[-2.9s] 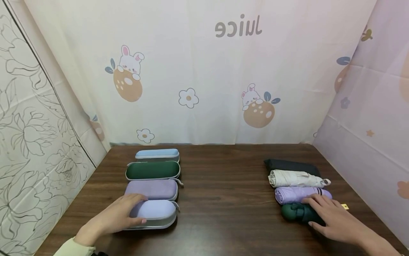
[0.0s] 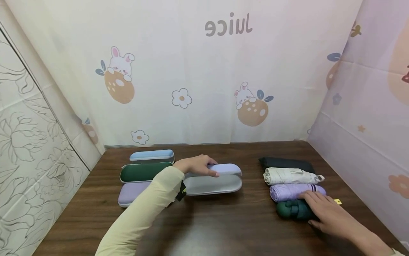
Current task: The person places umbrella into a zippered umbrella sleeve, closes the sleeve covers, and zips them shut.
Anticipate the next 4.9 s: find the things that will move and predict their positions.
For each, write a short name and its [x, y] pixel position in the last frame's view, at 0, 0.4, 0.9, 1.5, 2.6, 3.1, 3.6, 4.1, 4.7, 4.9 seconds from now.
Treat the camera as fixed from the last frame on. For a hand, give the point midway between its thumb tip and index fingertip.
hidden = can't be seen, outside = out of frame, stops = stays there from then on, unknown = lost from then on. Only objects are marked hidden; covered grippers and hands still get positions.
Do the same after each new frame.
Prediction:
dark green folded umbrella: [304, 210] [304, 210] [303, 210] [283, 203] [237, 189] [224, 190] [218, 192] [216, 191] [216, 195] [216, 195]
right hand: [311, 212] [309, 211] [313, 214] [291, 205] [244, 188] [230, 186] [225, 188] [221, 191] [240, 172] [244, 168]

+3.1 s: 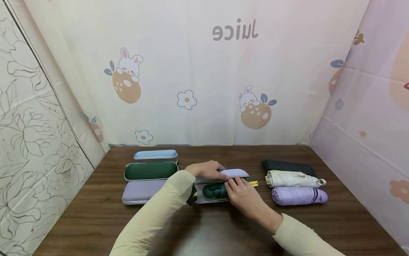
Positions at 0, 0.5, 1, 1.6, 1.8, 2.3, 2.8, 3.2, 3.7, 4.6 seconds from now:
dark green folded umbrella: [228, 190] [221, 192] [220, 191] [220, 194] [220, 194] [220, 194] [220, 194] hidden hidden hidden
left hand: [234, 176] [234, 175] [233, 175] [233, 176] [233, 177] [231, 180] [213, 189] [213, 193] [213, 194] [229, 181]
right hand: [234, 186] [228, 189] [224, 191] [244, 173] [247, 170] [245, 178] [244, 185] [245, 188] stops

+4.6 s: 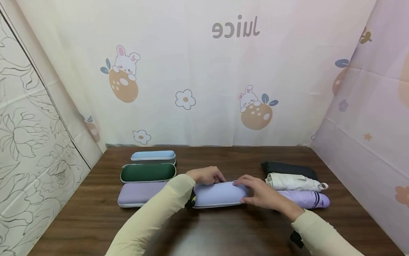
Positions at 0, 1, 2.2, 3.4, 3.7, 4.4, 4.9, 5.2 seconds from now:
light lavender oval zippered case: [220, 194] [220, 194] [217, 195] [221, 200] [220, 201] [220, 206] [215, 204] [218, 201]
left hand: [228, 184] [228, 183] [195, 184] [195, 190] [194, 190] [203, 190] [205, 198] [196, 201]
right hand: [243, 194] [231, 196] [234, 195] [231, 192] [222, 197] [224, 197] [229, 200] [229, 199]

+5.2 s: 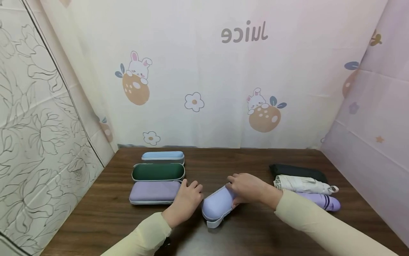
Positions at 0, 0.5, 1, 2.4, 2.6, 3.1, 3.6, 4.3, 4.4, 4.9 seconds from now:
light lavender oval zippered case: [226, 201] [229, 199] [231, 200] [233, 198] [232, 198] [231, 183] [228, 155] [226, 150] [226, 151] [226, 154]
left hand: [204, 200] [200, 197] [203, 202] [214, 195] [214, 195] [214, 180] [213, 155] stops
right hand: [236, 199] [236, 197] [238, 200] [261, 200] [261, 200] [260, 185] [257, 155] [251, 150] [251, 151] [251, 154]

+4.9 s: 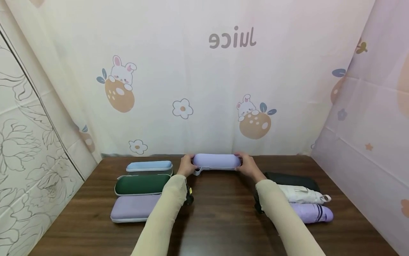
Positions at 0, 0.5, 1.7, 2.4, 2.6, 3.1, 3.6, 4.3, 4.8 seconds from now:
mauve rectangular zippered case: [139, 208] [139, 208] [139, 208] [140, 208] [141, 207] [147, 211] [168, 208] [207, 204] [211, 206]
left hand: [203, 162] [198, 160] [147, 207] [148, 208] [148, 208] [155, 205] [175, 198] [215, 191] [220, 193]
right hand: [242, 162] [245, 161] [291, 198] [302, 213] stops

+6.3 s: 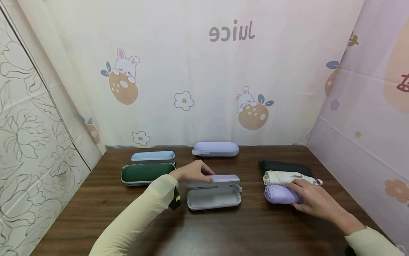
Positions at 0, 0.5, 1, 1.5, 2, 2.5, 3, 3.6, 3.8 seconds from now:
purple folded umbrella with black stripes: [293, 194] [275, 193] [253, 192] [231, 195] [220, 197] [220, 200] stops
right hand: [295, 196] [278, 194] [255, 193] [233, 196] [222, 197] [221, 200] [222, 200] [255, 184] [252, 190]

